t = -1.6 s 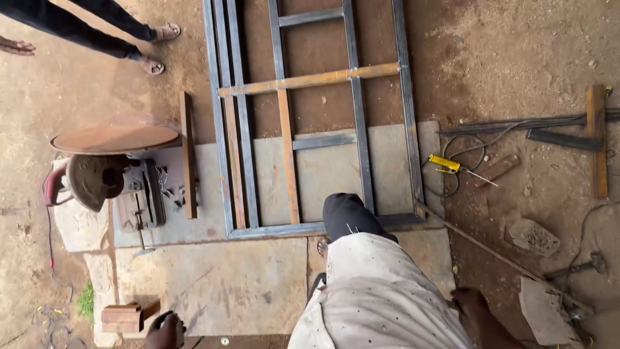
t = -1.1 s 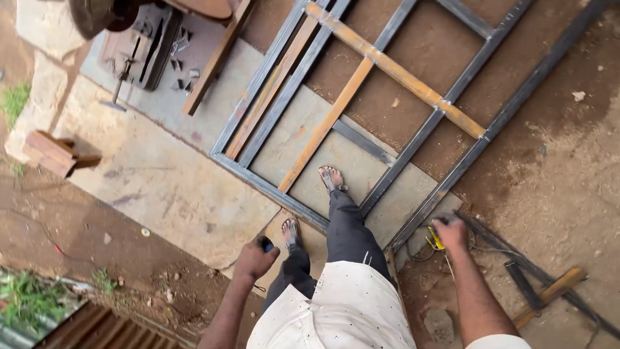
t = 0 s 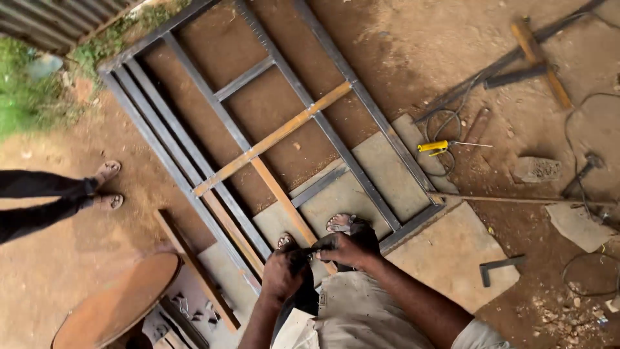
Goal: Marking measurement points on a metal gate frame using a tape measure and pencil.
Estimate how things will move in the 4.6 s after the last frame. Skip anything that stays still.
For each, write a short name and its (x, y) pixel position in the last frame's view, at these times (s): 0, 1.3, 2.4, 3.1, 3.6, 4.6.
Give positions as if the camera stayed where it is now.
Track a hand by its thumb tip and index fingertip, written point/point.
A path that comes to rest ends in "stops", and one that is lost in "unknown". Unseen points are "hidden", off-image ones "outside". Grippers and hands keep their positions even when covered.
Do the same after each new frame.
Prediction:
tape measure with white blade: (300, 257) (399, 231) (339, 164) (340, 158) (341, 160) (380, 195)
left hand: (305, 264)/(309, 254) (403, 234)/(397, 228) (341, 169)/(339, 167) (343, 163)/(341, 162) (343, 164)/(341, 163) (381, 198)/(380, 197)
right hand: (319, 258)/(315, 252) (445, 306)/(439, 301) (373, 229)/(389, 225) (349, 199)/(358, 194) (348, 185)/(359, 180) (370, 228)/(372, 227)

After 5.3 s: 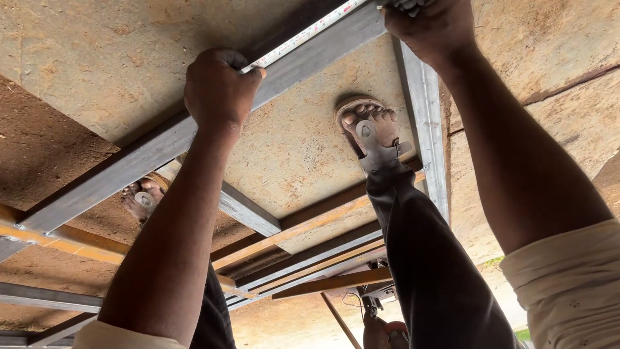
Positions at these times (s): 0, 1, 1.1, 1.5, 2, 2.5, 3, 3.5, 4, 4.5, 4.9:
tape measure with white blade: (237, 66) (240, 65) (238, 66) (240, 65) (204, 78) (198, 89) stops
small white marking pencil: (384, 7) (357, 23) (346, 26) hidden hidden hidden (329, 52) (325, 46) (320, 39) (306, 59) (296, 52)
left hand: (262, 73)/(247, 71) (261, 71)/(246, 69) (261, 70)/(245, 70) (261, 71)/(246, 72) (229, 80)/(218, 82) (222, 95)/(208, 95) (220, 93)/(209, 98) (221, 93)/(207, 94) (221, 94)/(209, 96) (218, 92)/(204, 93) (219, 91)/(205, 92)
right hand: (403, 8)/(397, 17) (363, 21)/(359, 29) (352, 21)/(349, 30) (352, 44)/(353, 50) (335, 106)/(338, 109) (329, 114)/(332, 113) (340, 51)/(330, 57) (349, 30)/(347, 43) (336, 37)/(326, 44) (320, 54)/(311, 64) (306, 46)/(300, 57)

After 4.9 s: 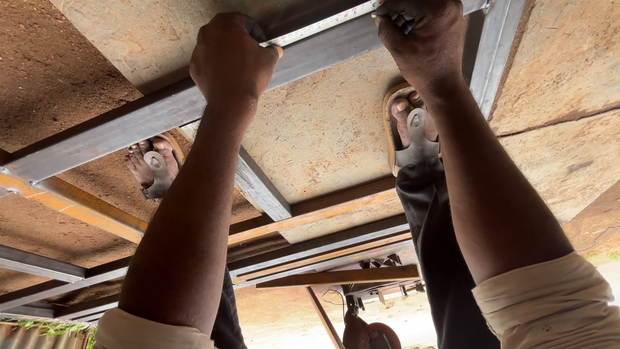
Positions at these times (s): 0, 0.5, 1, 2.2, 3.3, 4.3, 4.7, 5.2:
tape measure with white blade: (257, 36) (255, 36) (216, 55) (205, 59) (208, 60) stops
small white marking pencil: (378, 16) hidden hidden (357, 37) (353, 25) (322, 40) (317, 41) (338, 46)
left hand: (278, 48)/(263, 46) (277, 47)/(261, 45) (241, 64)/(225, 66) (229, 68)/(213, 69) stops
right hand: (389, 11)/(382, 23) (377, 35)/(378, 38) (395, 79)/(399, 76) (371, 37)/(360, 43) (364, 23)/(358, 35) (329, 35)/(325, 46) (323, 34)/(320, 51) (368, 43)/(363, 32)

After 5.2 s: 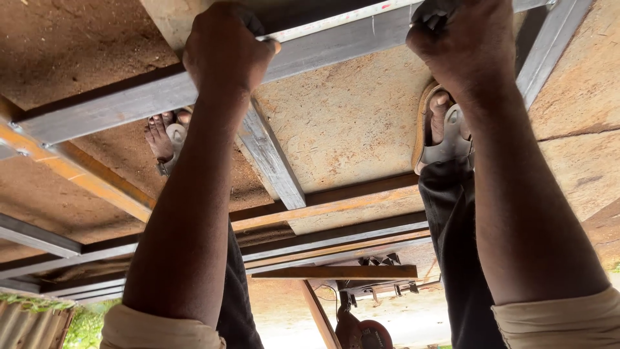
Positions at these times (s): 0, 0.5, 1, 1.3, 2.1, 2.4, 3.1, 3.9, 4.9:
tape measure with white blade: (255, 29) (197, 45) (197, 46) (203, 46) (204, 45) (203, 47) (204, 42) (156, 66) (156, 66)
small white marking pencil: (395, 26) (411, 34) (388, 25) (359, 28) (355, 27) (356, 50) (317, 36) hidden (308, 76)
left hand: (273, 42)/(258, 42) (221, 54)/(206, 56) (223, 56)/(207, 58) (226, 56)/(209, 54) (227, 58)/(211, 55) (226, 58)/(209, 54) (227, 56)/(211, 56) (181, 76)/(167, 76) (180, 76)/(165, 77)
right hand: (430, 26)/(429, 12) (429, 33)/(417, 37) (401, 27)/(393, 28) (371, 29)/(361, 31) (362, 24)/(356, 24) (372, 44)/(360, 49) (321, 33)/(317, 37) (351, 126)/(355, 121) (314, 74)/(312, 79)

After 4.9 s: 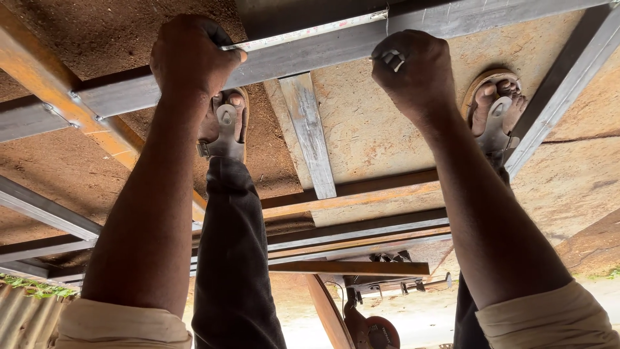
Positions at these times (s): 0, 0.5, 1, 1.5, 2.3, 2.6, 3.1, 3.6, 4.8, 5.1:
tape measure with white blade: (221, 40) (225, 38) (226, 38) (226, 37) (231, 40) (232, 40) (184, 55) (169, 59) (172, 54) (174, 55)
small white marking pencil: (374, 58) (388, 23) (374, 29) (372, 52) (337, 35) hidden hidden hidden (313, 38) (336, 71)
left hand: (242, 52)/(228, 52) (245, 53)/(229, 50) (246, 54)/(229, 50) (245, 54)/(227, 49) (247, 54)/(232, 46) (246, 54)/(230, 47) (207, 63)/(194, 64) (193, 67)/(181, 68) (196, 65)/(181, 64) (197, 70)/(180, 66)
right hand: (380, 57)/(377, 61) (389, 29)/(382, 30) (377, 31)/(373, 31) (382, 51)/(375, 58) (337, 36)/(335, 39) (356, 145)/(358, 135) (370, 161)/(373, 156) (363, 152)/(367, 146) (313, 38)/(312, 41) (345, 166)/(346, 161)

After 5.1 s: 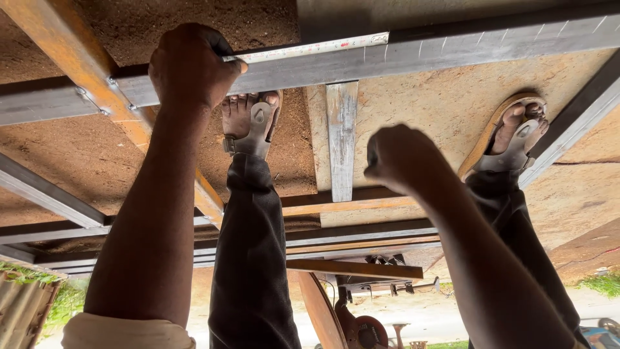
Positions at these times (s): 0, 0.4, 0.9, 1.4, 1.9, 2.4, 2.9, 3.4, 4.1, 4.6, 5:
tape measure with white blade: (221, 48) (221, 51) (219, 53) (216, 48) (216, 46) (218, 47) (215, 47) (216, 50) (214, 52) (210, 56) (210, 56)
small white marking pencil: (388, 81) (413, 126) (442, 181) (415, 71) (492, 76) (459, 63) (469, 54) (533, 54) (579, 57) (570, 50) (619, 63)
left hand: (242, 65)/(226, 60) (242, 64)/(229, 61) (242, 69)/(230, 67) (240, 64)/(228, 63) (242, 64)/(228, 62) (241, 65)/(227, 61) (240, 64)/(225, 62) (239, 67)/(225, 64) (236, 68)/(220, 66) (234, 71)/(217, 68) (235, 74)/(220, 75)
right hand: (380, 173)/(382, 168) (397, 198)/(401, 191) (423, 179)/(423, 180) (409, 56)/(406, 57) (485, 67)/(483, 63) (454, 60)/(454, 58) (466, 46)/(465, 44) (531, 50)/(530, 46) (577, 52)/(580, 47) (578, 44)/(577, 37) (615, 63)/(617, 62)

